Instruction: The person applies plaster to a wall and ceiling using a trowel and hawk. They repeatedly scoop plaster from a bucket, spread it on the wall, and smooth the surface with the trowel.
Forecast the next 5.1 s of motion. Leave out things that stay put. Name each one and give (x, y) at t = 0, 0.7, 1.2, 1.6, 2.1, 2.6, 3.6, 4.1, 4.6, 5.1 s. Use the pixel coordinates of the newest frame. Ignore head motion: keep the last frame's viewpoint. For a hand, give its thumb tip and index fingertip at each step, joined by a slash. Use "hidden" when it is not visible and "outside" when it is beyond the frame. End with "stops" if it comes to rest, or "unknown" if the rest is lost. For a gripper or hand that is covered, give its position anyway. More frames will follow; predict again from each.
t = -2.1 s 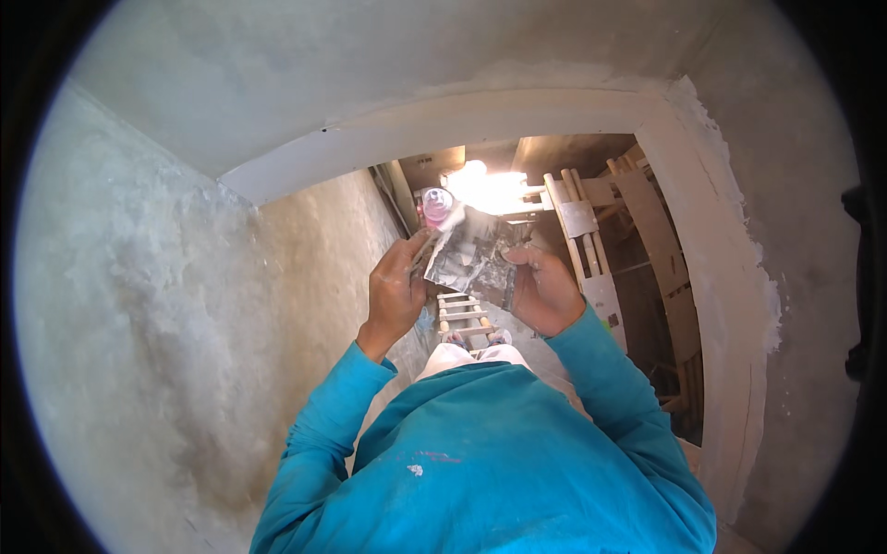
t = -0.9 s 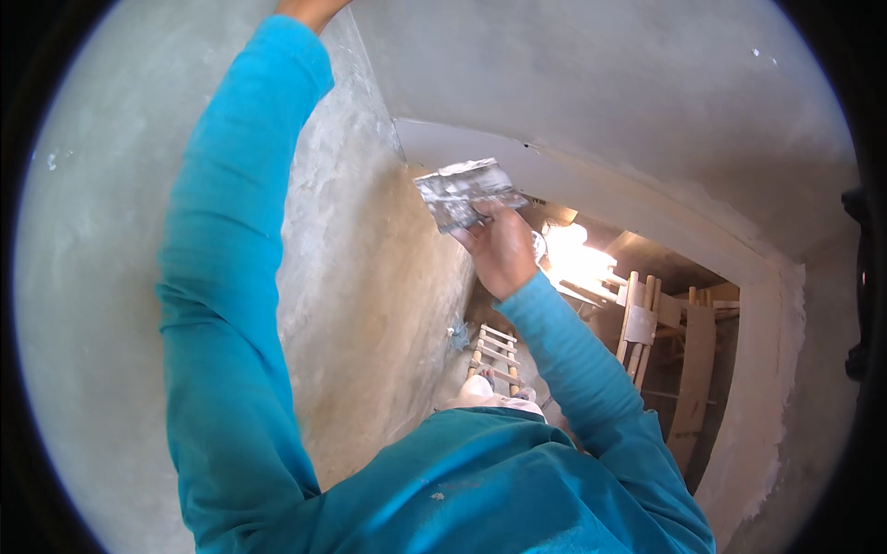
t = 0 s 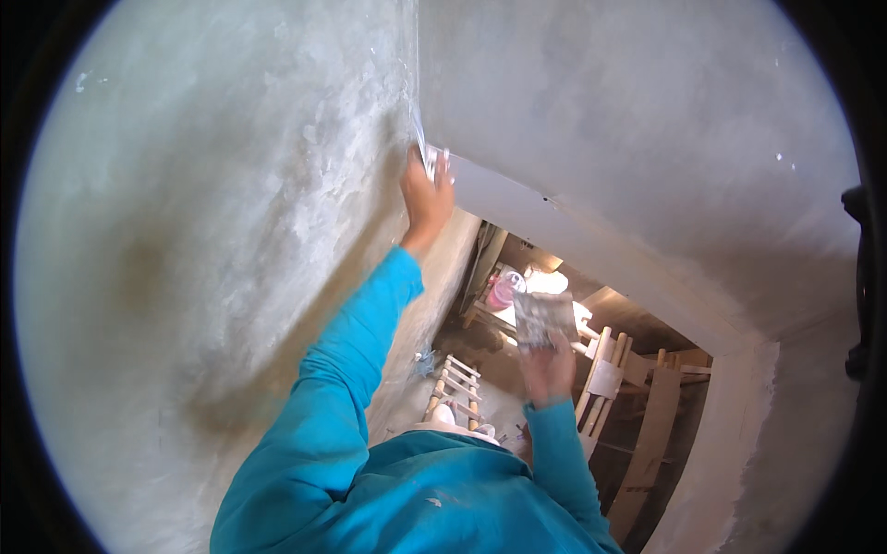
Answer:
narrow putty knife with handle: (423, 145) (443, 159) (439, 159) (441, 161) (441, 165) (244, 190) (210, 301) (179, 328) (184, 337) (186, 331)
wide rectangular metal scraper: (545, 319) (574, 393) (563, 381) (562, 378) (550, 349) (453, 210) (454, 140) (442, 171) (450, 164) (443, 157)
left hand: (446, 159)/(436, 148) (446, 177)/(438, 153) (440, 182)/(432, 162) (436, 187)/(429, 162) (424, 187)/(428, 167) (293, 209)/(301, 187) (258, 316)/(257, 293) (237, 334)/(232, 313) stops
right hand: (552, 332)/(549, 312) (578, 407)/(578, 388) (568, 398)/(567, 378) (568, 394)/(567, 374) (560, 362)/(555, 341) (474, 225)/(468, 223) (489, 149)/(475, 135) (464, 193)/(455, 184) (465, 177)/(458, 167) (469, 159)/(455, 151)

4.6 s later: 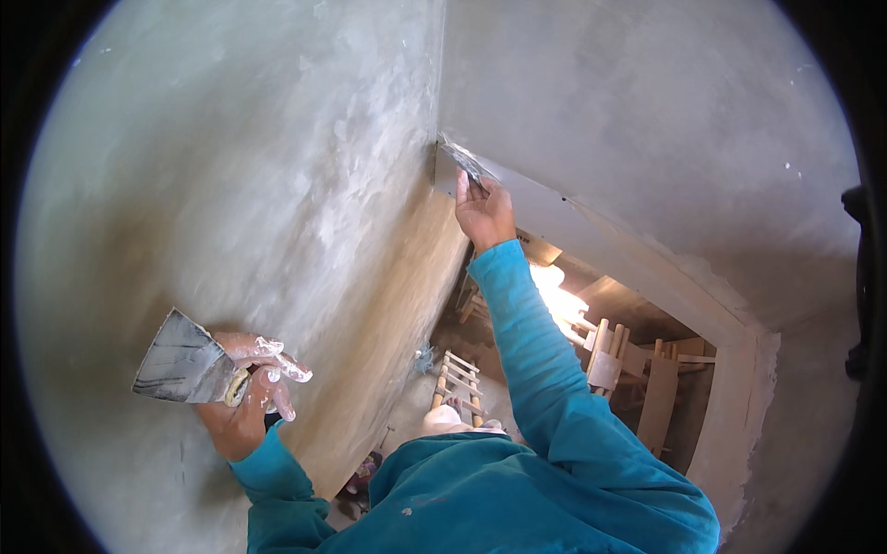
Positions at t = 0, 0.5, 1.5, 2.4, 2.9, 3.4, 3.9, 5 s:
narrow putty knife with handle: (202, 371) (204, 364) (206, 368) (210, 357) (212, 351) (213, 350) (223, 329) outside
wide rectangular metal scraper: (467, 163) (459, 157) (468, 169) (471, 146) (477, 147) (503, 155) (558, 235) outside
left hand: (266, 362)/(254, 341) (269, 359)/(258, 338) (273, 355)/(263, 334) (274, 348)/(263, 327) (276, 344)/(265, 324) (276, 348)/(266, 326) (276, 336)/(269, 312) outside
right hand: (482, 177)/(474, 167) (486, 158)/(471, 150) (485, 173)/(469, 163) (496, 157)/(484, 143) (507, 162)/(494, 148) (531, 152)/(514, 147) (591, 254)/(572, 238) outside

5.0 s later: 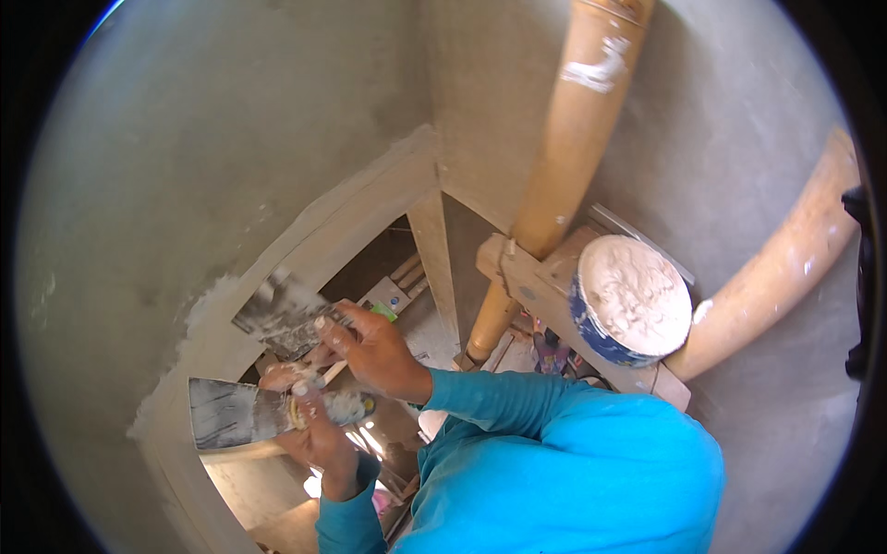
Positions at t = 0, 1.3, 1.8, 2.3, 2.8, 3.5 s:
narrow putty knife with handle: (259, 413) (588, 259) (595, 276) (603, 302) (622, 282) (265, 320)
wide rectangular metal scraper: (288, 314) (337, 342) (337, 331) (336, 333) (337, 337) (362, 320)
left hand: (303, 382)/(297, 372) (571, 228)/(559, 224) (582, 240)/(572, 237) (602, 274)/(587, 269) (622, 259)/(603, 267) (268, 338)/(268, 328)
right hand: (319, 329)/(309, 322) (357, 343)/(354, 333) (359, 331)/(354, 319) (358, 334)/(353, 317) (356, 335)/(356, 324) (400, 299)/(378, 301)

